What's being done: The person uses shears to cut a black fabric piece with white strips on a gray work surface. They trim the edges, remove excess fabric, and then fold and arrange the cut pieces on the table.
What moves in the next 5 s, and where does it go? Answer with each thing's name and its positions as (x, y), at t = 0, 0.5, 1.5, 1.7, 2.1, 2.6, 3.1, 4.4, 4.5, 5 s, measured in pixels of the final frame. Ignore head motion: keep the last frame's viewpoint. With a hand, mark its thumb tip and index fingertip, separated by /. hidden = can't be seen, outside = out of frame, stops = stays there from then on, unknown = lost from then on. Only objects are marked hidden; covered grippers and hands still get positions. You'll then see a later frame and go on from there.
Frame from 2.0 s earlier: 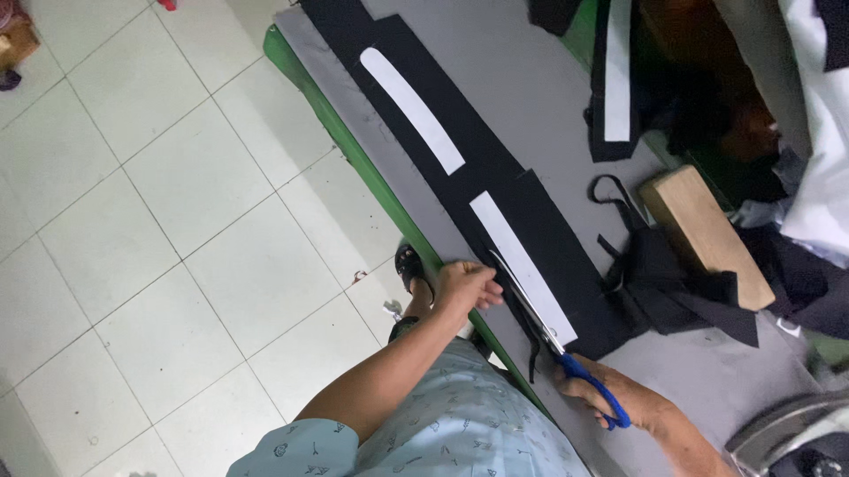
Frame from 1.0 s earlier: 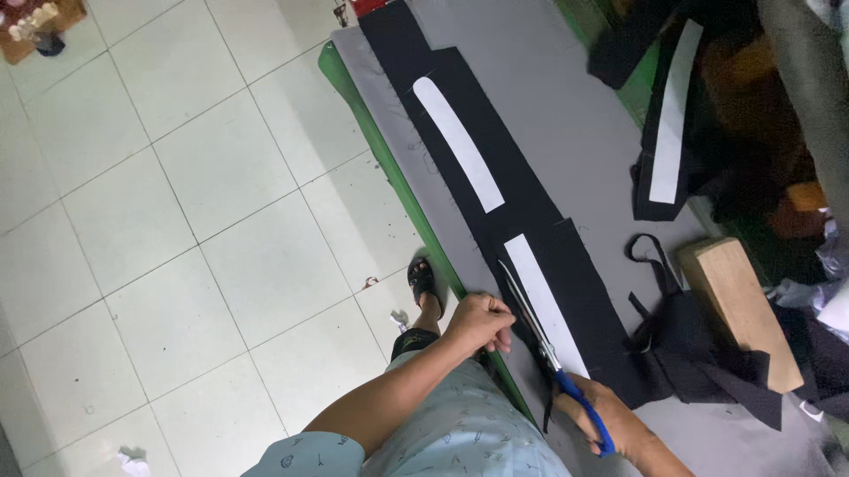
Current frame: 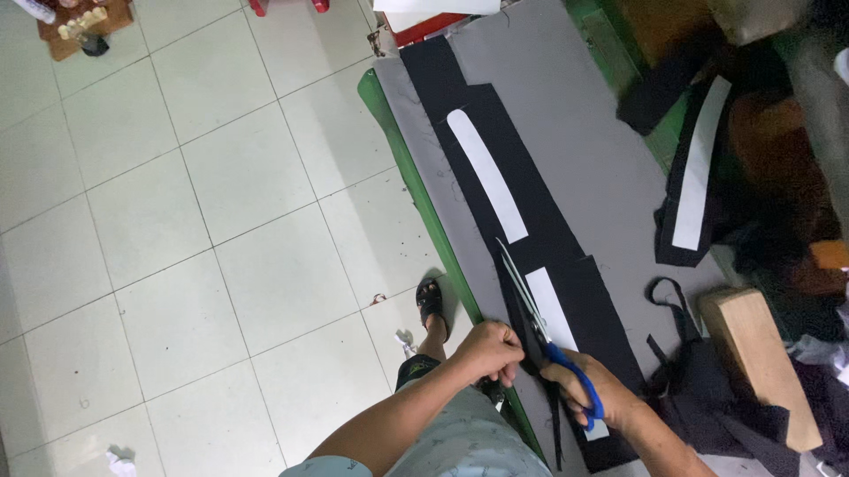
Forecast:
blue-handled shears: (544, 331) (528, 295) (513, 257) (507, 245) (499, 222) (482, 194) (469, 167) outside outside outside
thin black fabric trimming: (541, 374) (529, 358) (497, 262) (493, 254) (488, 244) (487, 242) (487, 239) hidden hidden hidden
left hand: (519, 357)/(520, 361) (518, 354)/(519, 357) (468, 192)/(472, 196) (469, 193)/(470, 199) (463, 195)/(464, 198) stops
right hand: (539, 369)/(543, 376) (526, 332)/(533, 343) (509, 295)/(509, 294) (503, 281)/(505, 282) (492, 259)/(500, 263) (477, 228)/(485, 234) (470, 199)/(476, 210) outside outside outside

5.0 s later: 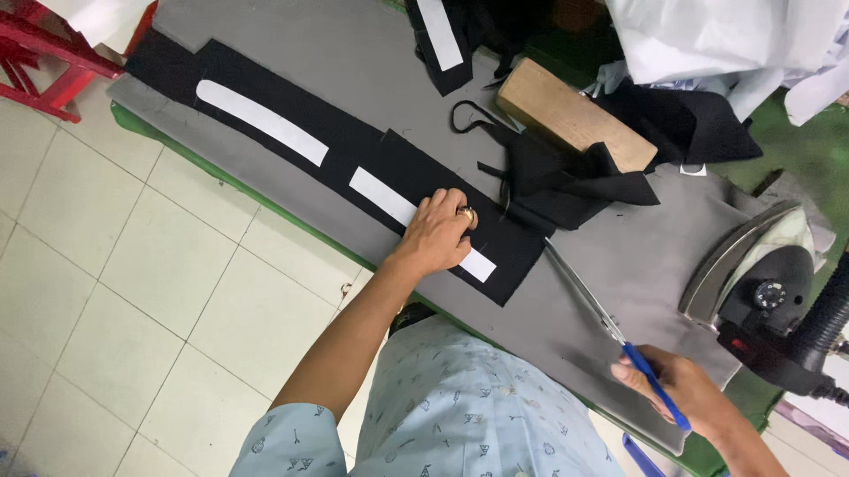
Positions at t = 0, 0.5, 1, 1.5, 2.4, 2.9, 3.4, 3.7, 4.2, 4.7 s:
blue-handled shears: (613, 329) (593, 319) (592, 313) (592, 310) (582, 299) (572, 293) (553, 277) (540, 260) (520, 242) (504, 230)
left hand: (465, 238)/(469, 229) (484, 276)/(437, 216) (488, 281)/(434, 215) (485, 280)/(446, 216) (488, 283)/(474, 219) (486, 282)/(451, 210) (486, 281)/(440, 209) (485, 283)/(432, 209) (482, 282)/(431, 208) (396, 203)/(347, 152)
right hand: (614, 372)/(617, 376) (602, 364)/(600, 346) (619, 354)/(608, 343) (619, 350)/(616, 346) (605, 340)/(600, 330) (601, 333)/(600, 331) (581, 319)/(578, 316) (561, 298)/(567, 293) (542, 279)/(549, 279) (523, 265)/(530, 260)

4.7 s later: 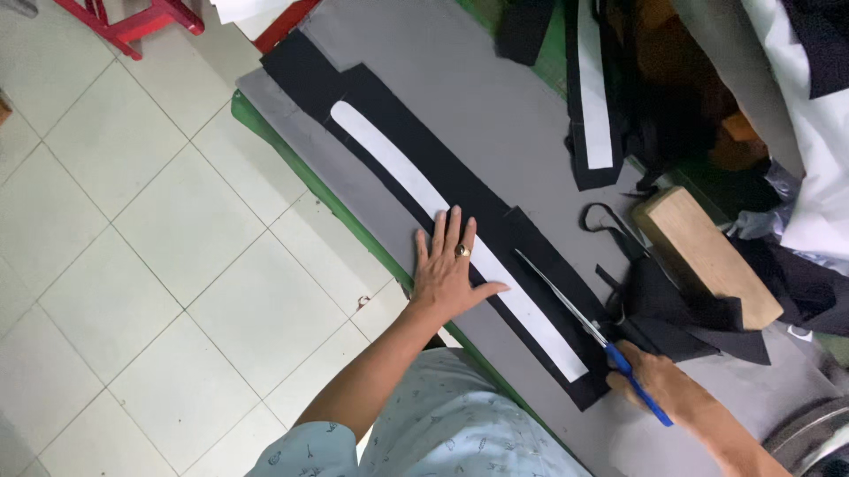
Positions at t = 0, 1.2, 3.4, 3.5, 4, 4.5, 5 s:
blue-handled shears: (596, 333) (579, 312) (521, 250) (501, 236) (486, 210) (487, 211) (454, 174)
left hand: (509, 285)/(470, 218) (504, 285)/(480, 220) (407, 187)/(375, 132) (406, 185)/(375, 133) (406, 184)/(375, 129) (401, 182)/(370, 133) (362, 139)/(329, 100)
right hand: (611, 377)/(616, 372) (601, 355)/(599, 354) (581, 334)/(569, 328) (509, 277)/(516, 278) (496, 253)/(503, 243) (525, 267)/(535, 237) (467, 203)/(474, 200)

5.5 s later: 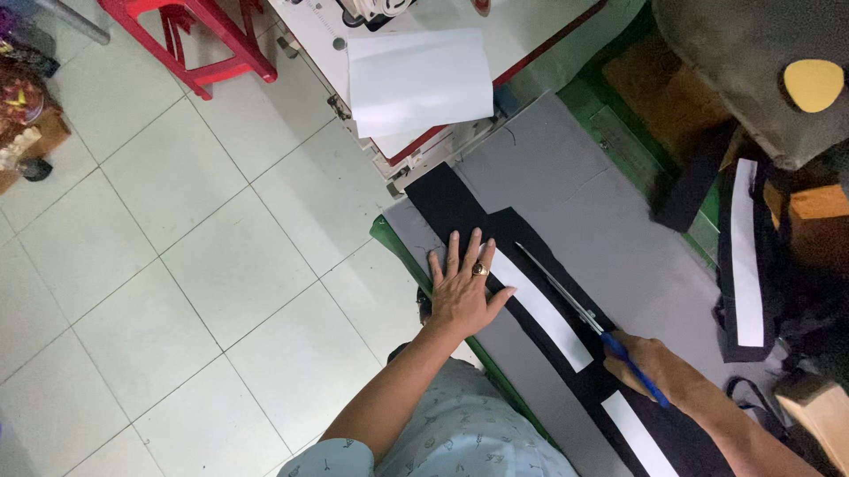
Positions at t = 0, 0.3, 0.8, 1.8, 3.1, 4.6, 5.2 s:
blue-handled shears: (590, 319) (578, 305) (558, 286) (443, 357) (424, 303) outside outside
black fabric piece with two white strips: (598, 380) (598, 380) (598, 380) (598, 380) (598, 380) (572, 363) (578, 370)
left hand: (513, 287)/(491, 240) (513, 288)/(488, 239) (511, 288)/(483, 238) (457, 212)/(460, 214) (446, 221)/(456, 223) (488, 248)/(466, 227) (479, 256)/(476, 218)
right hand: (609, 360)/(611, 361) (592, 351)/(590, 339) (565, 337)/(586, 329) (424, 395)/(430, 387) (388, 332)/(387, 326) outside (728, 337)/(763, 342)

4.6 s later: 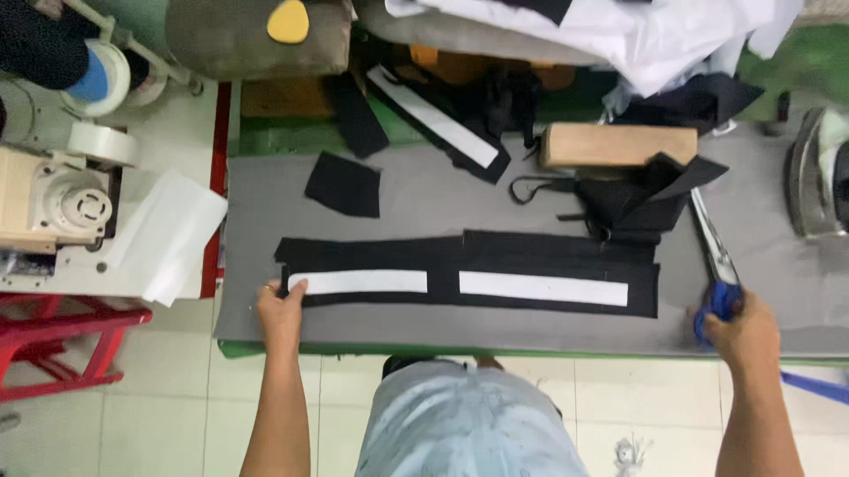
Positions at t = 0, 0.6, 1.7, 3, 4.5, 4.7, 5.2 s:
blue-handled shears: (722, 265) (702, 261) stops
black fabric piece with two white strips: (443, 284) (434, 287) (423, 287) (421, 293) (361, 250) (255, 84) (253, 15)
black fabric band with white interfacing: (435, 119) (434, 117) (547, 252) (445, 290) (368, 247) (264, 82) (253, 11)
left hand: (303, 282)/(282, 284) (295, 296)/(258, 278) (369, 269)/(372, 256) (266, 293)/(247, 287) (288, 233)/(274, 239) (148, 67)/(118, 53) (204, 95)/(166, 95)
right hand: (705, 314)/(729, 301) (481, 168)/(503, 148) unknown

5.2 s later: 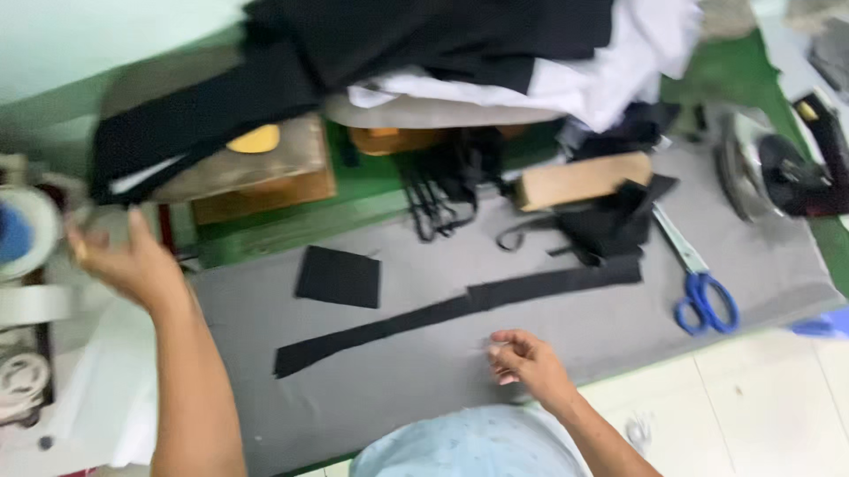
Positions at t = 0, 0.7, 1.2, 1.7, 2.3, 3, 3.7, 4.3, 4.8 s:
blue-handled shears: (691, 260) (675, 243) (705, 236) stops
long black fabric offcut: (470, 299) (517, 300) (551, 300) (566, 326) (532, 290) (532, 290) (532, 290) (532, 290) (522, 372)
crumpled black fabric scrap: (608, 225) (608, 225) (608, 225) (595, 276) (590, 291) (597, 324) (488, 243) (472, 168) (472, 168)
left hand: (143, 213)/(96, 226) (511, 308)/(507, 283) (511, 312)/(506, 299) (389, 331)/(391, 324) (424, 328)/(428, 309) (485, 349)/(479, 341) (373, 286)/(362, 274) (295, 427)/(283, 407) (336, 393)/(305, 392)
right hand: (493, 346)/(491, 336) (657, 259)/(682, 239) (659, 231)/(663, 226) (656, 258)/(652, 263) (678, 280)/(675, 300) (698, 280)/(701, 305) (557, 225)/(560, 215) (692, 282)/(684, 265) (561, 310)/(561, 290)

